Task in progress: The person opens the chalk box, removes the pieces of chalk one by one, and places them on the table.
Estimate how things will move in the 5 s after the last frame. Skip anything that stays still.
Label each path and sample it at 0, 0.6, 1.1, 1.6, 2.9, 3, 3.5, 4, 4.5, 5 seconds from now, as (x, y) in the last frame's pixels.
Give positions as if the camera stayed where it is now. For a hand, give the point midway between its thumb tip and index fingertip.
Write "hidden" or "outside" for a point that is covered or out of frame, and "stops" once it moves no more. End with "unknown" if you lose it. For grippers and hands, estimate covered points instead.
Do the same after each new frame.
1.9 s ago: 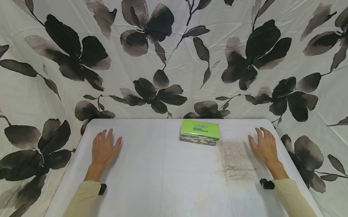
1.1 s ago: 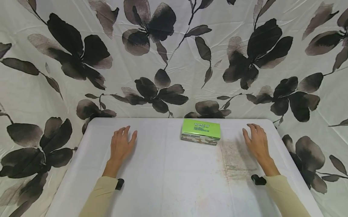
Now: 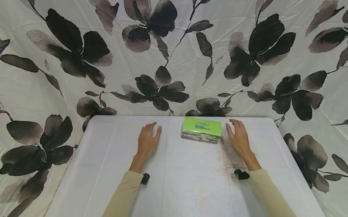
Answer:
green-lidded chalk box: (202, 130) (202, 130) (200, 129) (200, 130) (191, 136) (190, 136) (186, 140) (184, 143) stops
left hand: (154, 125) (165, 124) (173, 125) (177, 125) (167, 133) (166, 134) (162, 138) (160, 141) (160, 142) (164, 142)
right hand: (223, 122) (216, 121) (213, 123) (210, 123) (201, 127) (201, 127) (197, 130) (195, 133) (194, 133) (182, 139)

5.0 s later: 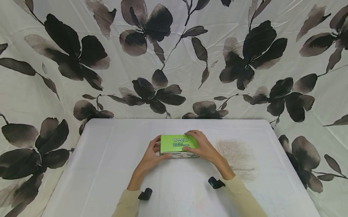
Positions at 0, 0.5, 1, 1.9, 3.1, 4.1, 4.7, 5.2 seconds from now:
right hand: (179, 141) (176, 145) (176, 146) (177, 144) (194, 133) (192, 130) (193, 130) (195, 133)

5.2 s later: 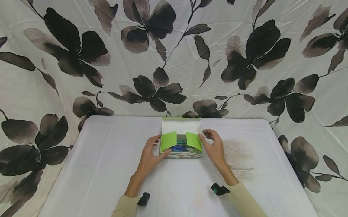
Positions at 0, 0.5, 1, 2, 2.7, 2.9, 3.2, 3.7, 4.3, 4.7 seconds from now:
left hand: (161, 142) (164, 146) (161, 145) (153, 149) (156, 151) (156, 151) (157, 152) (165, 151) stops
right hand: (196, 132) (188, 144) (191, 143) (201, 146) (197, 150) (197, 151) (199, 150) (197, 150) (190, 145) (184, 140)

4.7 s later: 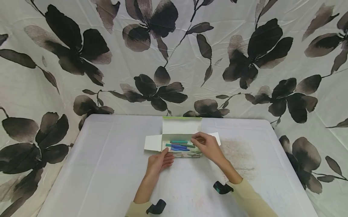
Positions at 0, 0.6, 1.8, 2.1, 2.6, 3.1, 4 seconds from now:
blue chalk stick: (179, 148) (179, 148) (177, 144) (184, 141) (197, 135) (211, 131) (230, 139)
right hand: (185, 139) (177, 144) (173, 145) (178, 141) (191, 135) (205, 130) (224, 138)

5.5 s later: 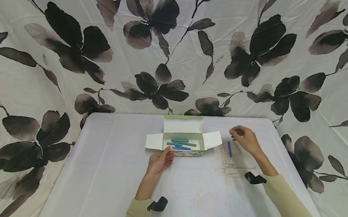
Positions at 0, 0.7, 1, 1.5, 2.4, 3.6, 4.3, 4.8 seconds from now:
blue chalk stick: (183, 148) (183, 148) (183, 148) (183, 148) (183, 148) (200, 131) (221, 124) (230, 132)
right hand: (225, 131) (204, 127) (194, 130) (184, 138) (180, 147) (195, 132) (216, 127) (225, 133)

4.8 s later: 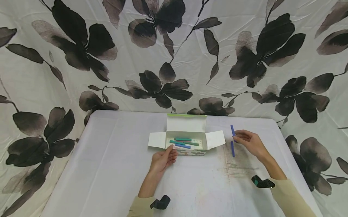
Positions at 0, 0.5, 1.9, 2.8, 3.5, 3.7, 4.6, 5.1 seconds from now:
blue chalk stick: (233, 133) (238, 145) (239, 150) stops
right hand: (228, 134) (233, 146) (226, 131) (199, 131) (185, 141) (185, 143) (186, 143) (189, 137)

